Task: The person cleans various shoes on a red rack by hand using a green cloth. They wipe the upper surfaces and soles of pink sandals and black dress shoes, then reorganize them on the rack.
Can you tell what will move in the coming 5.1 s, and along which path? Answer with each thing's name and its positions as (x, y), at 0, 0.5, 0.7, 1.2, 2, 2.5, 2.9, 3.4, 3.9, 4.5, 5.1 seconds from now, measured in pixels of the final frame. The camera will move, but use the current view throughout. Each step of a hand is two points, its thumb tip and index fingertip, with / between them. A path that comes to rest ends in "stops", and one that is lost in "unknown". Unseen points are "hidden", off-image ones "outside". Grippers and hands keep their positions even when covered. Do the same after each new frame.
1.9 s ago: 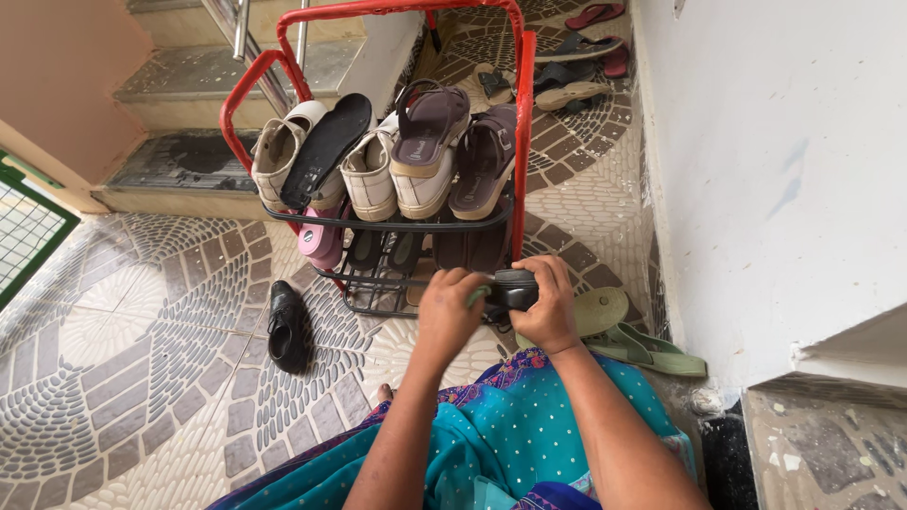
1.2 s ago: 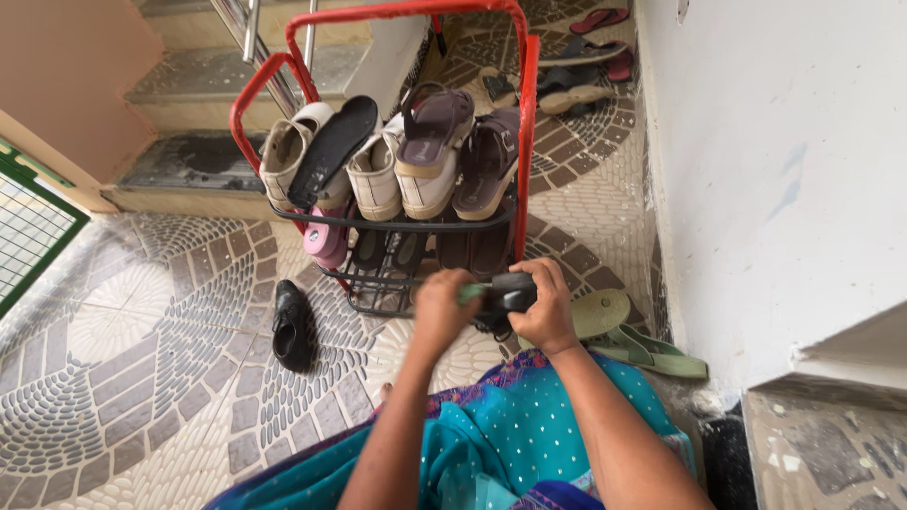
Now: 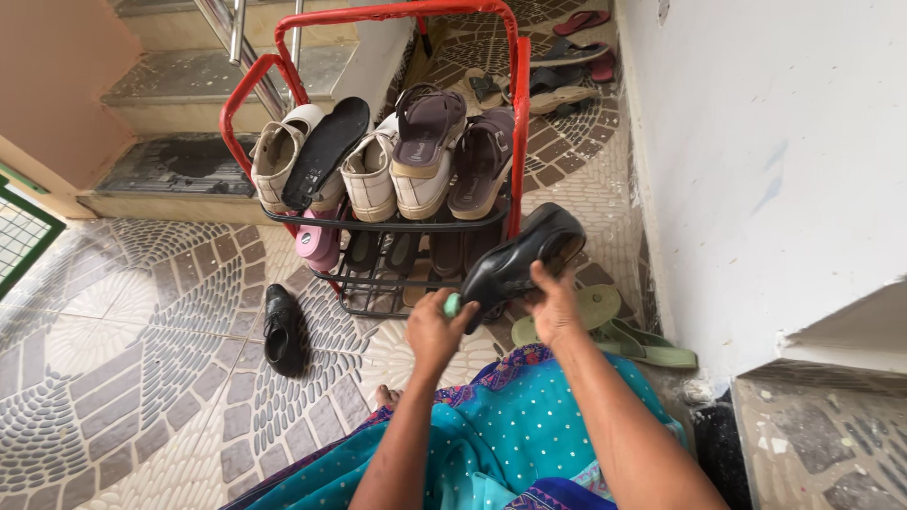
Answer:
black lace-up dress shoe: (519, 262) (553, 254) (554, 253) (551, 240) (609, 260) (572, 254) (573, 254) (578, 252) (555, 260) (547, 261) (556, 253)
green cloth: (452, 305) (486, 248) (545, 230) (564, 294) (562, 284) (535, 245) (537, 259) (540, 272) (523, 275) (513, 239) (530, 262)
left hand: (476, 305)/(455, 296) (492, 239)/(471, 229) (545, 231)/(542, 221) (568, 316)/(567, 301) (565, 291)/(561, 279) (532, 242)/(535, 233) (548, 272)/(546, 258) (543, 300)/(553, 295) (517, 315)/(543, 312) (515, 242)/(518, 226) (559, 284)/(560, 253)
right hand: (538, 267)/(557, 247) (548, 262)/(534, 256) (562, 258)/(530, 254) (571, 261)/(538, 280) (624, 266)/(595, 256) (604, 264)/(550, 266) (602, 262)/(549, 258) (602, 257)/(558, 249) (582, 262)/(543, 261) (569, 268)/(550, 251) (599, 259)/(550, 253)

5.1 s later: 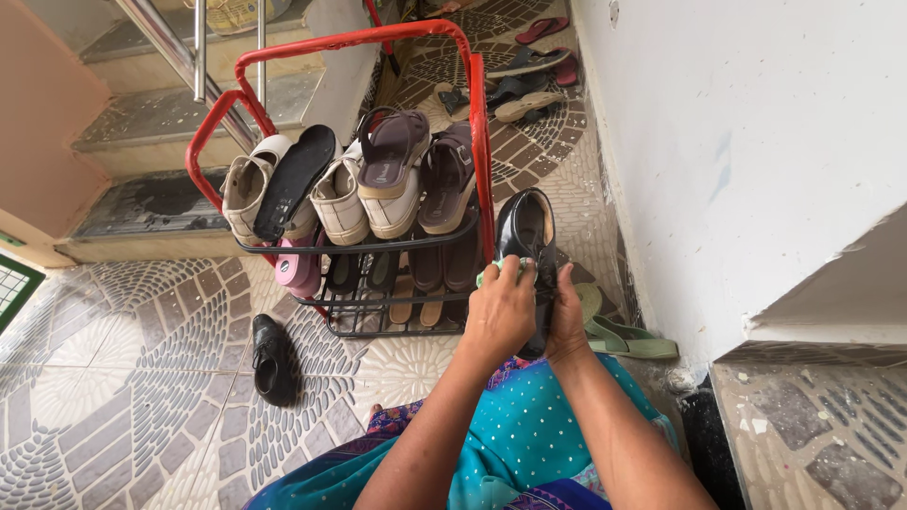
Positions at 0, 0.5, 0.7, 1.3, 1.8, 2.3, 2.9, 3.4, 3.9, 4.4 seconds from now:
black lace-up dress shoe: (530, 259) (532, 267) (524, 274) (539, 262) (534, 266) (537, 258) (497, 275) (519, 270) (555, 246) (584, 271)
green cloth: (503, 271) (508, 285) (478, 252) (543, 309) (533, 309) (524, 287) (484, 234) (528, 277) (539, 267) (523, 302)
left hand: (532, 290)/(531, 260) (505, 295)/(509, 284) (478, 253)/(471, 238) (542, 330)/(551, 314) (520, 300)/(522, 285) (527, 302)/(531, 291) (495, 241)/(490, 239) (525, 275)/(528, 267) (540, 273)/(538, 270) (523, 322)/(529, 299)
right hand: (571, 261)/(525, 260) (562, 255)/(521, 257) (570, 261)/(519, 258) (564, 264)/(533, 271) (551, 269)/(529, 273) (556, 265)/(549, 242) (507, 287)/(512, 252) (558, 265)/(533, 240) (544, 279)/(542, 260) (629, 266)/(591, 246)

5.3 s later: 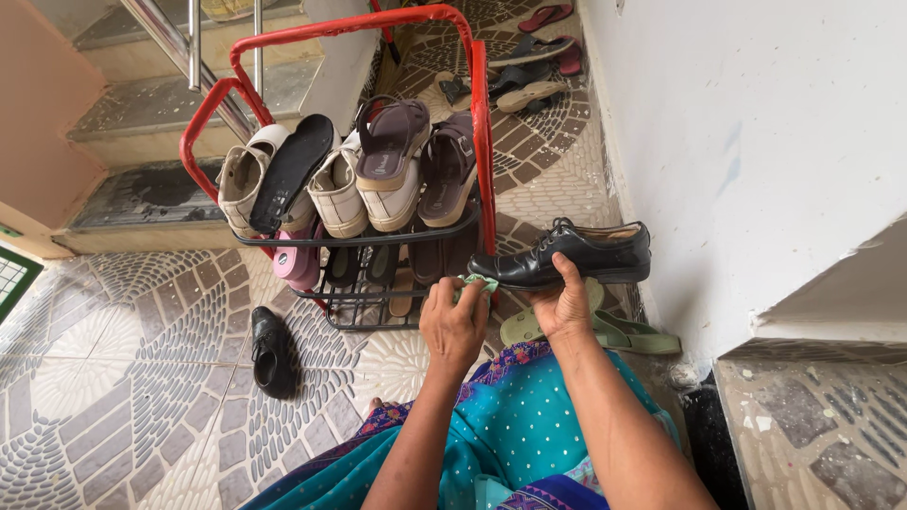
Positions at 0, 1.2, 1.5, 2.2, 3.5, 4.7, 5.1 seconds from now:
black lace-up dress shoe: (564, 256) (554, 263) (556, 263) (561, 263) (554, 258) (538, 255) (539, 259)
green cloth: (479, 283) (443, 286) (451, 286) (480, 286) (529, 287) (519, 275) (457, 285)
left hand: (484, 293)/(480, 284) (444, 291)/(441, 286) (463, 284)/(451, 282) (493, 295)/(490, 286) (539, 298)/(539, 288) (531, 285)/(528, 278) (468, 287)/(463, 283)
right hand: (555, 259)/(553, 246) (557, 261)/(536, 251) (563, 257)/(540, 251) (557, 259)/(539, 253) (546, 257)/(518, 279) (541, 262)/(520, 272) (552, 259)/(529, 252)

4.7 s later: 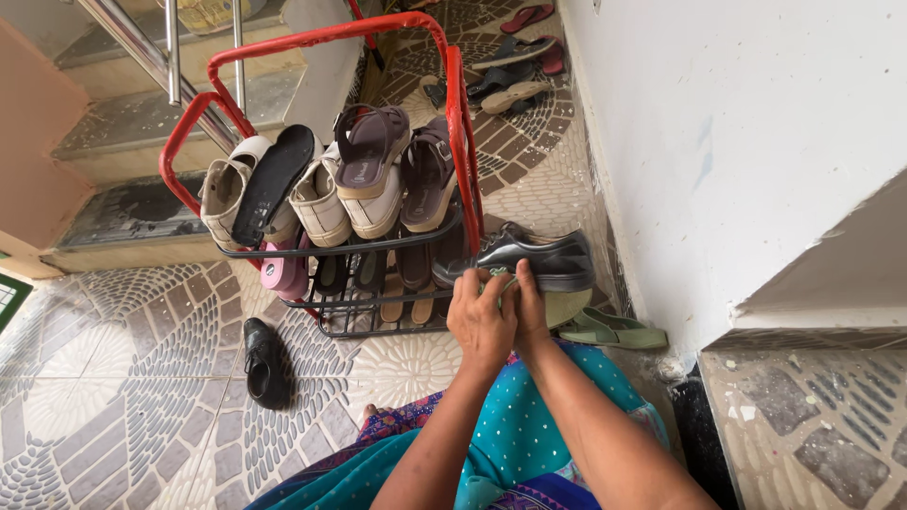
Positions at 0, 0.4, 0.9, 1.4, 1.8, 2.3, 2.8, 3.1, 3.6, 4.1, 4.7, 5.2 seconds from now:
black lace-up dress shoe: (520, 258) (521, 262) (518, 261) (512, 262) (511, 266) (506, 265) (511, 263) (494, 271) (491, 265) (508, 250) (514, 269) (513, 263)
green cloth: (499, 278) (439, 289) (460, 279) (458, 286) (453, 291) (468, 291) (472, 275) (450, 273) (466, 278) (497, 241) (460, 320) (503, 310)
left hand: (511, 288)/(508, 281) (451, 291)/(445, 287) (471, 307)/(482, 287) (469, 298)/(471, 288) (460, 297)/(461, 289) (473, 295)/(472, 291) (480, 293)/(478, 279) (458, 273)/(447, 258) (478, 294)/(480, 278) (501, 250)/(504, 235) (457, 332)/(477, 319) (508, 332)/(519, 321)
right hand: (523, 264)/(503, 275) (532, 261)/(512, 255) (518, 268)/(498, 264) (505, 268)/(515, 258) (505, 272)/(513, 259) (502, 273)/(508, 266) (522, 269)/(501, 267) (505, 276)/(475, 268) (512, 269)/(477, 276) (473, 285)/(451, 273) (547, 253)/(499, 253) (547, 262)/(504, 266)

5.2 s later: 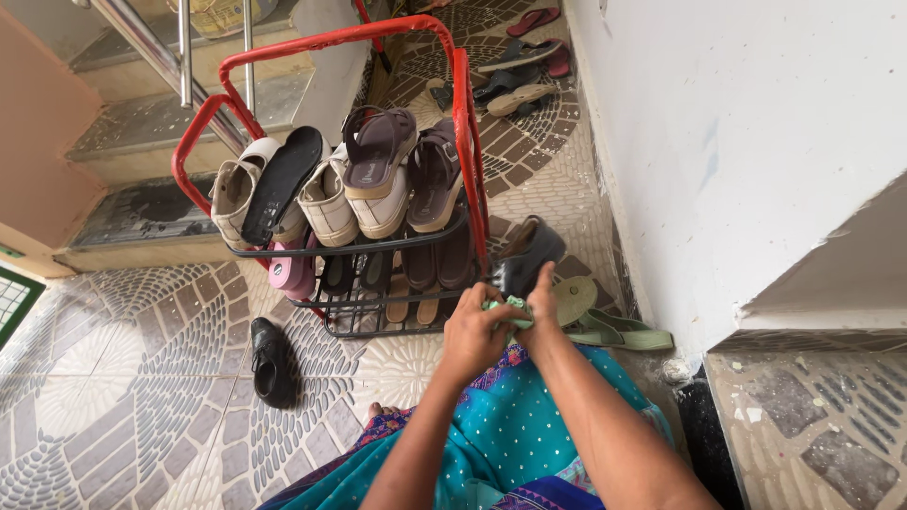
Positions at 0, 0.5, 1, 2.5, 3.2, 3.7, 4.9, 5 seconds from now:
black lace-up dress shoe: (522, 264) (495, 292) (525, 271) (507, 277) (516, 277) (541, 275) stops
green cloth: (512, 310) (473, 248) (482, 316) (472, 304) (454, 296) (480, 303) (493, 293) (511, 303)
left hand: (516, 332)/(528, 321) (472, 243)/(472, 233) (486, 311)/(483, 292) (471, 290)/(454, 296) (452, 283)/(446, 276) (483, 301)/(482, 292) (487, 285)/(484, 283) (504, 306)/(500, 294)
right hand: (556, 263)/(513, 266) (527, 259)/(487, 262) (571, 254)/(512, 246) (541, 258)/(510, 257) (562, 253)/(504, 253) (585, 263)/(546, 243) (576, 266)/(528, 251) (573, 259)/(525, 251)

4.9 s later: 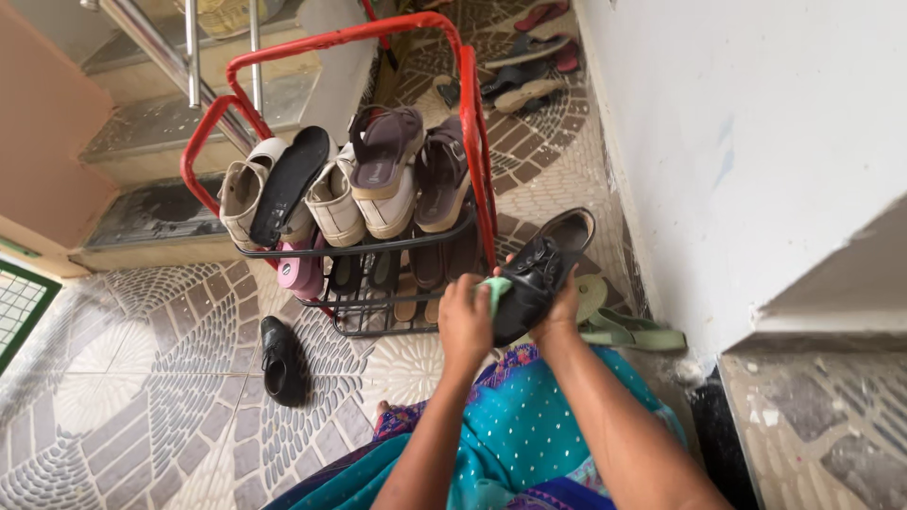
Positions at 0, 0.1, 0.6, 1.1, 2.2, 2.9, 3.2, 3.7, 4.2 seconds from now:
black lace-up dress shoe: (539, 275) (539, 272) (512, 292) (496, 294) (463, 323) (462, 255) (508, 247) (553, 222) (505, 204)
green cloth: (493, 292) (511, 302) (483, 330) (444, 290) (423, 286) (418, 239) (479, 217) (533, 203) (487, 181)
left hand: (487, 284)/(484, 282) (504, 305)/(499, 293) (486, 346)/(492, 325) (447, 296)/(443, 282) (424, 278)/(425, 267) (485, 292)/(418, 226) (512, 285)/(485, 205) (560, 261)/(541, 195) (510, 245)/(496, 175)
right hand: (577, 262)/(529, 248) (574, 256)/(525, 249) (534, 260)/(492, 263) (530, 263)/(490, 265) (488, 272)/(445, 290) (549, 306)/(546, 271) (668, 425)/(655, 390) (689, 425)/(683, 406) (690, 418)/(690, 399)

